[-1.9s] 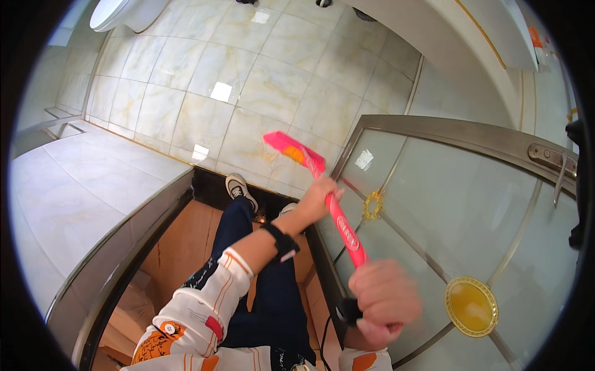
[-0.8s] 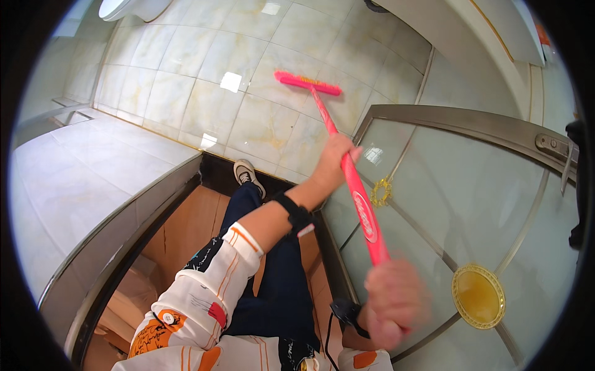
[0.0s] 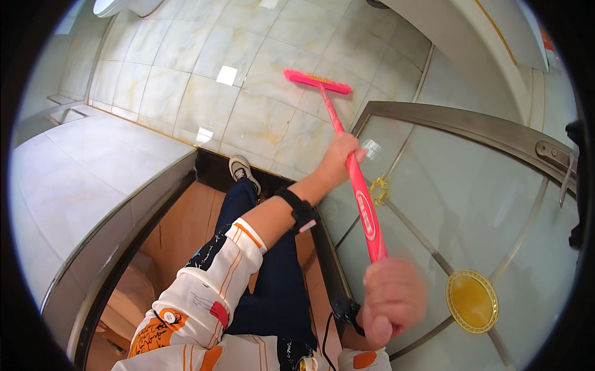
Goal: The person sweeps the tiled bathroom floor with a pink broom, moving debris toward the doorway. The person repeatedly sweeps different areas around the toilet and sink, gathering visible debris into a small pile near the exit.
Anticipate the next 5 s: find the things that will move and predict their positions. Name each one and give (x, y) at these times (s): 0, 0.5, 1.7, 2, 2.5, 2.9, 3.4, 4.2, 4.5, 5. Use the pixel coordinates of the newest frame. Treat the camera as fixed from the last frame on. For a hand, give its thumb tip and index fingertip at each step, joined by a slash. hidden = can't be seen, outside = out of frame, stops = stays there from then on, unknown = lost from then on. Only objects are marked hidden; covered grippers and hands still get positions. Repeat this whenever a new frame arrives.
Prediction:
pink broom: (354, 173) (371, 183) (257, 136) (184, 159) (160, 119) (134, 118) (210, 8) (184, 34) (173, 15) (172, 50)
left hand: (366, 157)/(357, 158) (375, 168)/(367, 168) (300, 123)/(288, 127) (225, 145)/(218, 148) (228, 104)/(221, 107) (169, 103)/(162, 113) (253, 23)/(245, 30) (217, 44)/(211, 53) (220, 24)/(213, 33) (207, 58)/(201, 64)
right hand: (381, 319)/(379, 309) (411, 293)/(403, 291) (247, 332)/(274, 314) (152, 212)/(184, 251) (59, 231)/(69, 248) (101, 96)/(107, 115) unknown

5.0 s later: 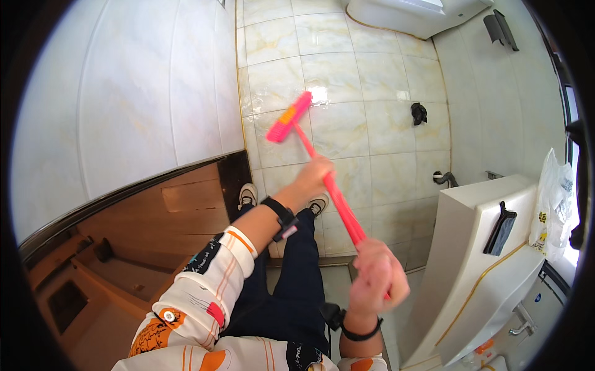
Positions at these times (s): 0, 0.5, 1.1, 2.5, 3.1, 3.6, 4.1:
pink broom: (333, 190) (290, 140) (261, 157) (349, 189) (388, 212) (352, 205) (404, 246)
left hand: (333, 179)/(326, 177) (309, 131)/(305, 123) (283, 147)/(276, 148) (354, 187)/(349, 184) (380, 208)/(378, 205) (345, 195)/(341, 192) (398, 236)/(395, 233)
right hand: (376, 261)/(361, 268) (308, 249)/(299, 251) (265, 214)/(269, 234) (375, 303)/(369, 315) (428, 286)/(415, 303) (403, 292)/(391, 296) (419, 315)/(413, 322)

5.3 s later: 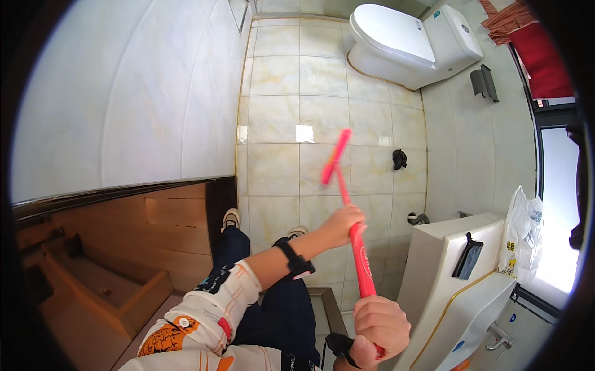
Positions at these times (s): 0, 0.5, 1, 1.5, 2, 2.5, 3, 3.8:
pink broom: (357, 241) (280, 176) (295, 92) (306, 71) (307, 69) (365, 75) (465, 139) (456, 198)
small crumpled black bag: (399, 160) (399, 160) (399, 160) (399, 160) (399, 160) (399, 160) (399, 160) (377, 199)
left hand: (361, 226)/(353, 224) (284, 169)/(277, 172) (304, 112)/(295, 115) (320, 95)/(310, 97) (310, 93)/(304, 94) (357, 99)/(350, 97) (453, 154)/(449, 149) (438, 215)/(433, 210)
right hand: (351, 324)/(362, 329) (300, 191)/(312, 203) (318, 62)/(346, 78) (317, 33)/(336, 48) (345, 39)/(353, 53) (439, 76)/(437, 95) (498, 159)/(497, 172) (498, 211)/(494, 225)

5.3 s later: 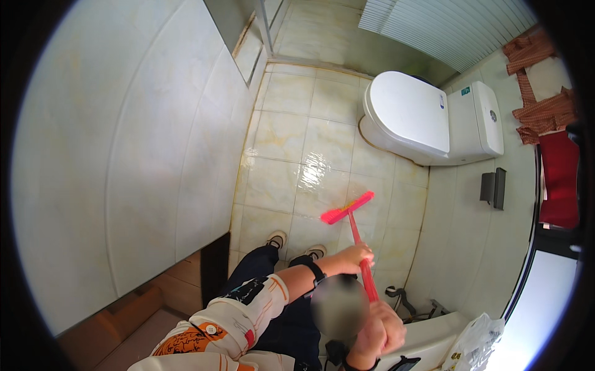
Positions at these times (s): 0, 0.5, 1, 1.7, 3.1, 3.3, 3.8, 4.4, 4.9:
pink broom: (364, 267) (291, 223) (357, 236) (338, 157) (313, 134) (283, 124) (372, 219) (421, 270) (413, 269)
left hand: (372, 265)/(362, 263) (296, 215)/(289, 217) (354, 228)/(347, 228) (345, 179)/(342, 176) (317, 157)/(312, 152) (287, 137)/(280, 135) (360, 218)/(356, 216) (404, 262)/(399, 259) (393, 257)/(392, 255)
right hand: (377, 320)/(373, 326) (332, 259)/(329, 266) (398, 295)/(393, 303) (370, 147)/(356, 179) (332, 144)/(328, 164) (295, 130)/(302, 134) (401, 260)/(399, 263) (441, 327)/(435, 332) (434, 312)/(426, 317)

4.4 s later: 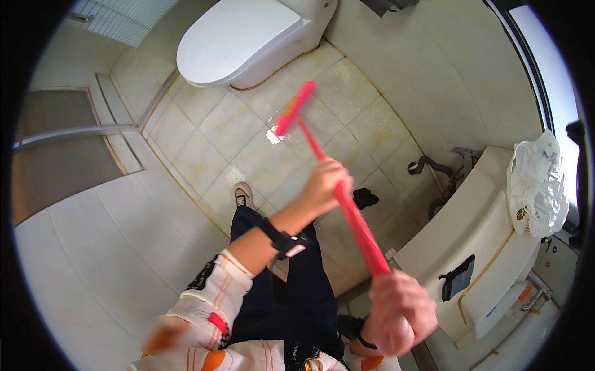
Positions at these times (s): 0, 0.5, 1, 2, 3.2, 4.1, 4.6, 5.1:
pink broom: (343, 198) (360, 182) (396, 189) (436, 221) (414, 224) (353, 211) (166, 185) (148, 160)
left hand: (347, 180)/(336, 184) (347, 172)/(342, 172) (383, 175)/(376, 174) (420, 215)/(416, 210) (395, 214)/(388, 211) (366, 201)/(354, 202) (190, 175)/(185, 178) (205, 151)/(202, 151)
right hand: (380, 312)/(384, 313) (409, 239)/(402, 252) (431, 274)/(424, 278) (468, 316)/(449, 320) (457, 324)/(450, 325) (385, 353)/(389, 348) (150, 210)/(158, 217) (62, 209)/(79, 230)

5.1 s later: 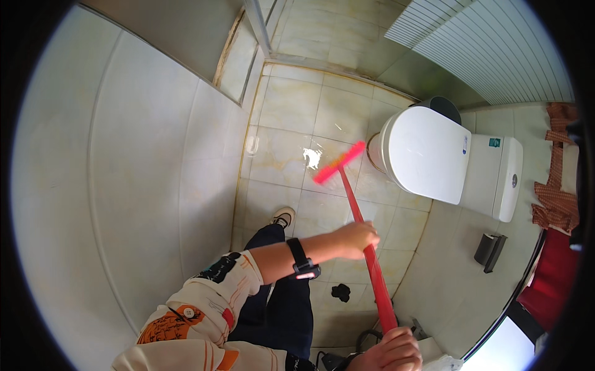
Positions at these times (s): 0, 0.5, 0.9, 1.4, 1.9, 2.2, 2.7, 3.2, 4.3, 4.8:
pink broom: (370, 256) (295, 146) (343, 225) (353, 180) (381, 284) (384, 298) (388, 292) (402, 295) (407, 323) (385, 360)
left hand: (367, 250)/(366, 248) (304, 140)/(297, 136) (345, 226)/(340, 221) (345, 165)/(345, 162) (368, 277)/(367, 273) (370, 286)/(368, 283) (377, 276)/(377, 275) (388, 276)/(388, 275) (397, 304)/(398, 303) (369, 349)/(373, 347)
right hand: (406, 359)/(385, 365) (309, 198)/(297, 205) (367, 313)/(355, 328) (369, 231)/(359, 242) (394, 346)/(386, 355) outside (404, 347)/(393, 352) (407, 350)/(396, 351) (400, 364)/(393, 365) outside

